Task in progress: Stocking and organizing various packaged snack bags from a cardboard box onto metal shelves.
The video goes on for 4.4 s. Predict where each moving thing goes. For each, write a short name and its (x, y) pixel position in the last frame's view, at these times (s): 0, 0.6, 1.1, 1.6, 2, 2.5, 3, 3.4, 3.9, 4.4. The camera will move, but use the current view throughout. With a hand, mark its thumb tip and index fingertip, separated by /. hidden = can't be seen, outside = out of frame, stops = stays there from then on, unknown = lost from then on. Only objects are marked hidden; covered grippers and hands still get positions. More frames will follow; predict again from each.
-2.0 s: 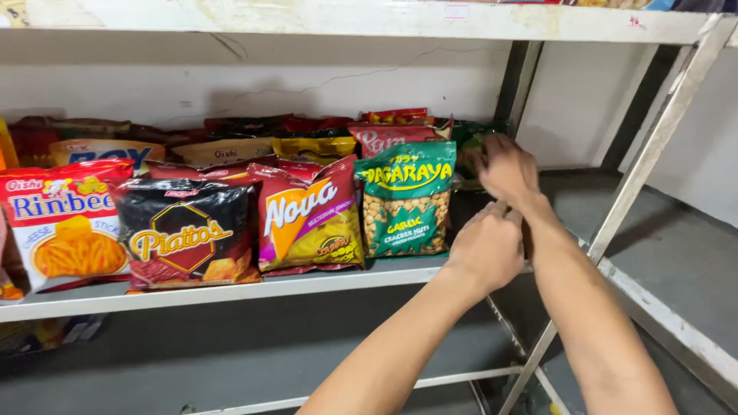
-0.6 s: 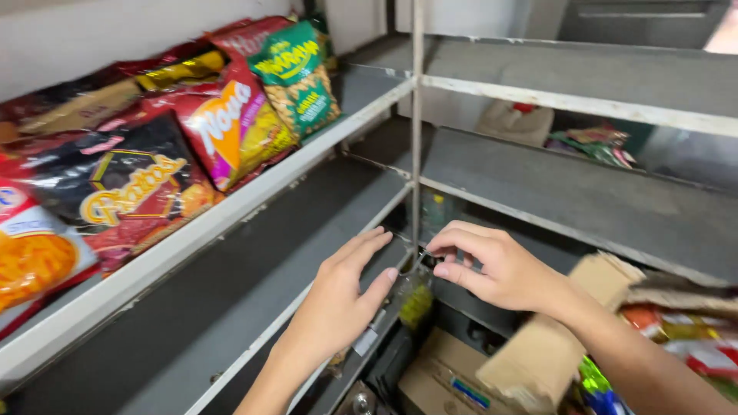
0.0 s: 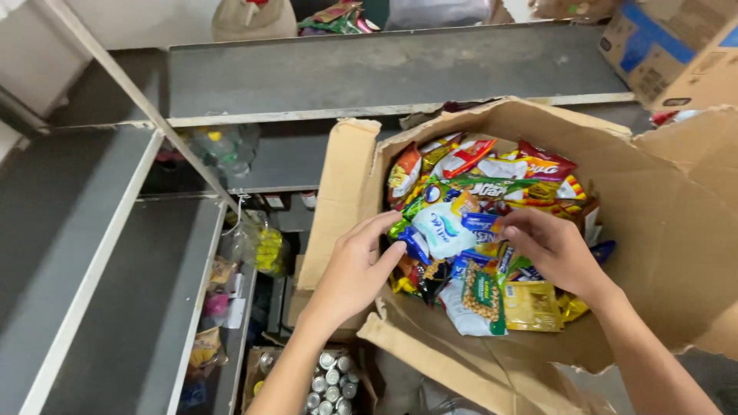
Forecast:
light green Magic Chips bag: (521, 270) (513, 256) (513, 257) (548, 226) (432, 213) (245, 296) (75, 284) outside outside outside
left hand: (401, 245)/(397, 215) (508, 246)/(503, 234) (507, 252)/(510, 238) (557, 246)/(547, 202) (422, 210)/(405, 187) (202, 309)/(211, 281) outside/(31, 272) outside outside outside
right hand: (508, 234)/(502, 227) (520, 246)/(529, 237) (509, 256)/(513, 247) (556, 214)/(546, 191) (453, 208)/(453, 172) (279, 277)/(265, 252) (136, 253)/(126, 193) outside outside outside

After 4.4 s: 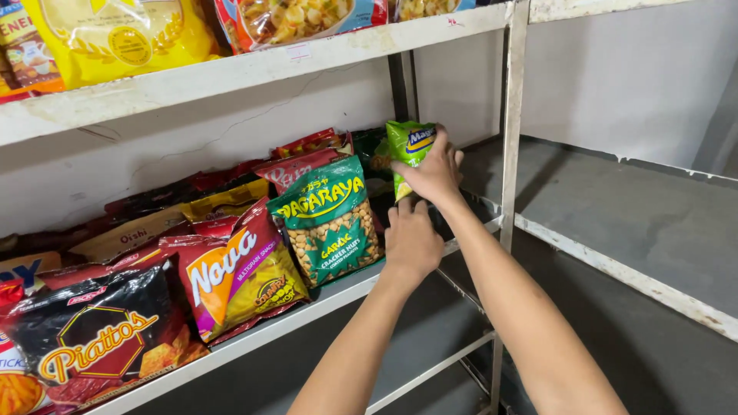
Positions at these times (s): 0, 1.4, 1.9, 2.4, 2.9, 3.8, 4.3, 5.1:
light green Magic Chips bag: (414, 154) (392, 165) stops
left hand: (430, 237)/(421, 207) (428, 223)/(408, 189) (433, 284)/(411, 237) outside/(364, 392) outside unknown
right hand: (392, 166)/(439, 124) (401, 175)/(400, 165) (403, 214)/(405, 204) outside/(379, 388) outside unknown

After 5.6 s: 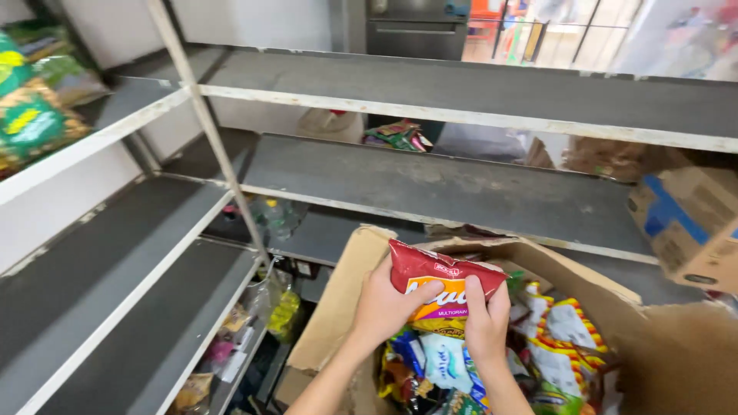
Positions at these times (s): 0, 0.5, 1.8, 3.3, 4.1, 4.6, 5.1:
red Nova chips bag: (444, 290) (177, 324) (94, 54) (67, 52) (73, 65) stops
left hand: (439, 286)/(423, 260) (143, 318)/(140, 304) (138, 111)/(119, 85) (131, 92)/(92, 91) (131, 166)/(100, 133) (165, 261)/(148, 232) (350, 308)/(355, 294)
right hand: (474, 279)/(471, 268) (200, 333)/(217, 281) (111, 47)/(117, 40) (73, 62)/(60, 43) (121, 110)/(110, 98) (220, 232)/(211, 217) (450, 309)/(446, 294)

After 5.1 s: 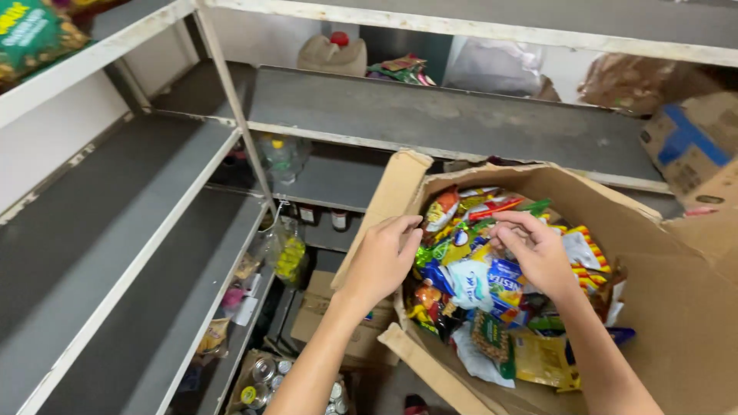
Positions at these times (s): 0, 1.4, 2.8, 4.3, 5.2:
green Piattos chips bag: hidden (533, 293) (330, 278) outside outside
left hand: (419, 232)/(418, 219) (540, 311)/(546, 285) (283, 265)/(305, 256) outside (142, 5)/outside
right hand: (502, 233)/(495, 220) (531, 297)/(534, 288) (357, 260)/(361, 245) outside outside

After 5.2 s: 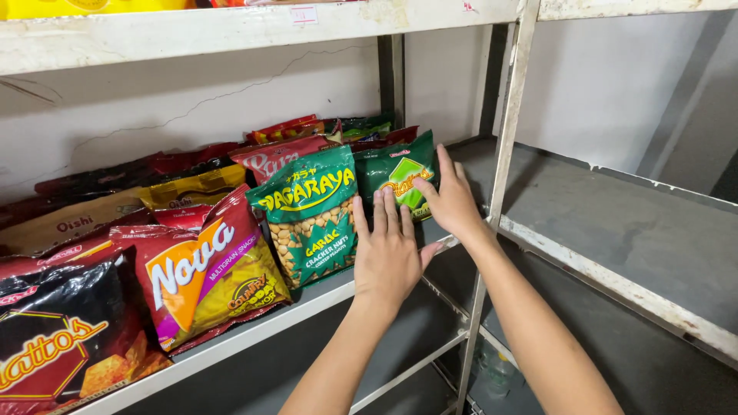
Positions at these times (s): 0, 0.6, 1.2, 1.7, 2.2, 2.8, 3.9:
green Piattos chips bag: (400, 180) (388, 188) stops
left hand: (438, 244)/(400, 204) (449, 341)/(447, 298) outside unknown
right hand: (414, 181)/(438, 142) (458, 303)/(471, 265) outside unknown

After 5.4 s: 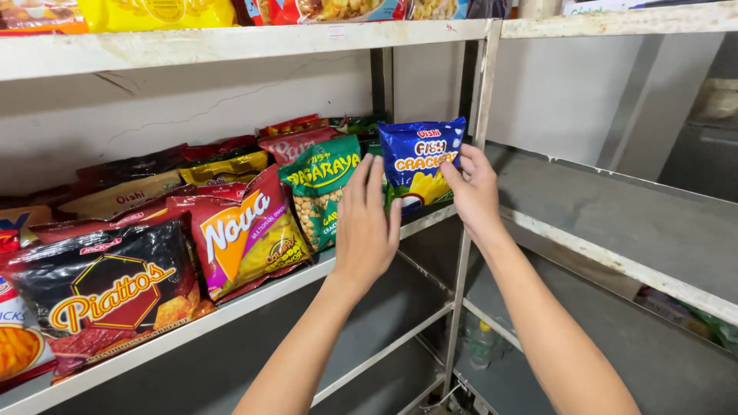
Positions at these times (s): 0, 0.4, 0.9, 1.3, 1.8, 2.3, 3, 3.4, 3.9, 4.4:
blue Oishi fish crackers bag: (422, 163) (407, 174) (400, 173) (404, 186) (404, 186) (404, 186) hidden hidden hidden hidden
left hand: (396, 198)/(366, 158) (415, 216)/(393, 168) (414, 218)/(381, 171) (421, 318)/(403, 261) outside outside outside outside outside outside
right hand: (443, 164)/(450, 145) (430, 173)/(447, 144) (401, 184)/(421, 146) (405, 241)/(425, 194) (339, 364)/(347, 294) outside outside outside outside unknown

